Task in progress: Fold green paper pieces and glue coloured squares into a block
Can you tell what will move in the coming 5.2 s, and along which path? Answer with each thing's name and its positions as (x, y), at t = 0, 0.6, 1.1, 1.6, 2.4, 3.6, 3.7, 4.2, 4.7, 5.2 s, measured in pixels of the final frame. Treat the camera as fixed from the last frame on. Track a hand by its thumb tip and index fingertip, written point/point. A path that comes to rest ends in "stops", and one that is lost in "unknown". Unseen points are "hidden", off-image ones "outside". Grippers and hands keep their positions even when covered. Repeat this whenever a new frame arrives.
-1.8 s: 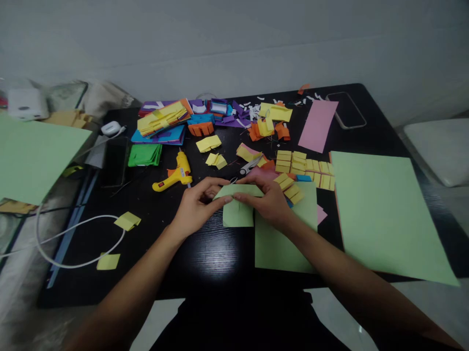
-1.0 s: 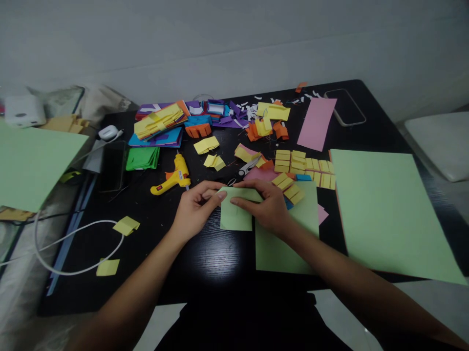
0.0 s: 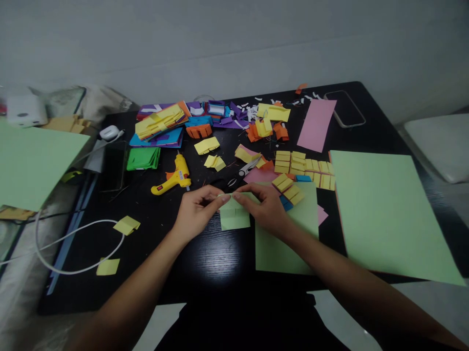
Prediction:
small folded light green paper: (234, 211) (234, 211) (236, 208) (234, 208) (229, 202) (229, 193) (226, 191) (216, 187) (227, 179) (240, 179)
left hand: (231, 196)/(226, 200) (227, 196)/(226, 200) (226, 193)/(224, 197) (226, 191)/(224, 196) (221, 190)/(219, 194) (213, 182)/(215, 181) (208, 178)/(209, 177) (204, 187)/(199, 176) (212, 187)/(214, 196) (221, 193)/(220, 197)
right hand: (233, 194)/(232, 197) (232, 194)/(232, 197) (234, 193)/(234, 194) (233, 192)/(234, 195) (243, 179)/(232, 186) (234, 197)/(236, 173) (233, 199)/(233, 178) (230, 202)/(232, 186) (251, 174)/(237, 177) (230, 206)/(237, 176)

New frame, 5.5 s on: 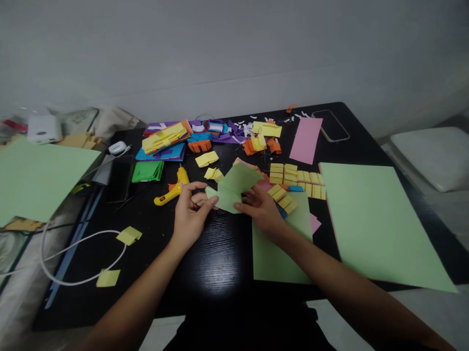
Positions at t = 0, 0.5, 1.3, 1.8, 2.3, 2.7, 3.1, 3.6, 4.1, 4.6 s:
small folded light green paper: (234, 188) (234, 189) (232, 213) (226, 212) (229, 204) (234, 202) (234, 209) (233, 209) (227, 211) (228, 216)
left hand: (219, 196)/(205, 188) (219, 196)/(214, 190) (225, 210)/(218, 190) (216, 200)/(219, 197) (231, 220)/(233, 213) (224, 211)/(221, 184) (225, 210)/(227, 196) (225, 216)/(228, 197) (220, 207)/(224, 201) (222, 211)/(224, 208)
right hand: (231, 207)/(236, 185) (232, 202)/(232, 188) (232, 200)/(248, 187) (235, 200)/(234, 197) (236, 202)/(234, 194) (240, 199)/(243, 193) (236, 197)/(235, 190) (236, 195)/(233, 187) (233, 203)/(228, 194) (232, 205)/(232, 204)

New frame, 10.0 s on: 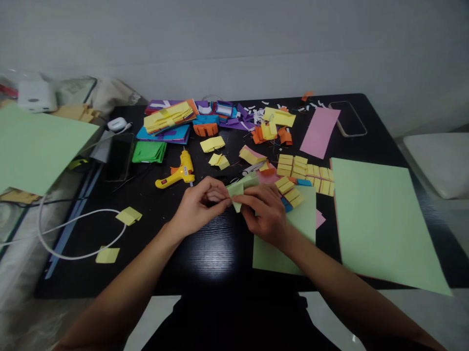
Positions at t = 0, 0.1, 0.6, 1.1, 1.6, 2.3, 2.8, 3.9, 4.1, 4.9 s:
small folded light green paper: (240, 191) (240, 191) (240, 193) (239, 194) (242, 203) (239, 210) (237, 206) (233, 206) stops
left hand: (232, 203)/(226, 194) (232, 203)/(226, 194) (232, 202)/(225, 194) (232, 203)/(225, 193) (230, 204)/(228, 192) (227, 201)/(233, 194) (227, 195)/(227, 194) stops
right hand: (243, 199)/(232, 201) (243, 198)/(232, 201) (244, 201)/(232, 200) (241, 200)/(233, 193) (235, 197)/(236, 190) (231, 203)/(233, 194) (234, 197)/(233, 185) (234, 199)/(229, 190) stops

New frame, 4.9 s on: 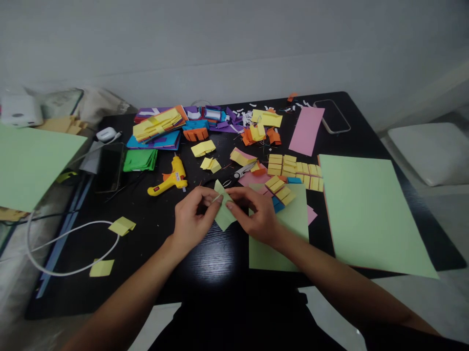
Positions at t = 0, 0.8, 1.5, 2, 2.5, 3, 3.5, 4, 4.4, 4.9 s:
left hand: (220, 199)/(219, 199) (220, 201)/(223, 197) (224, 206)/(228, 201) (218, 202)/(226, 196) (219, 194)/(224, 195) (214, 196)/(224, 190) (220, 199)/(221, 195) (219, 198)/(218, 192) (218, 197)/(217, 192) (221, 205)/(227, 200)

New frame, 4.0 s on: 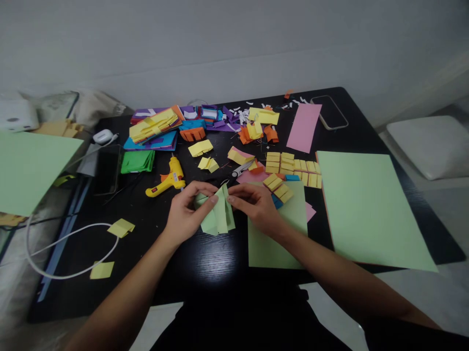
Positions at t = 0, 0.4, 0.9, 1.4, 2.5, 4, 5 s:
small folded light green paper: (219, 211) (219, 209) (221, 210) (223, 207) (220, 207) (216, 200) (222, 208)
left hand: (217, 197)/(216, 192) (216, 197)/(215, 191) (218, 204)/(224, 199) (222, 207)/(221, 200) (222, 198)/(220, 200) (214, 191)/(214, 195) (220, 196)/(219, 198)

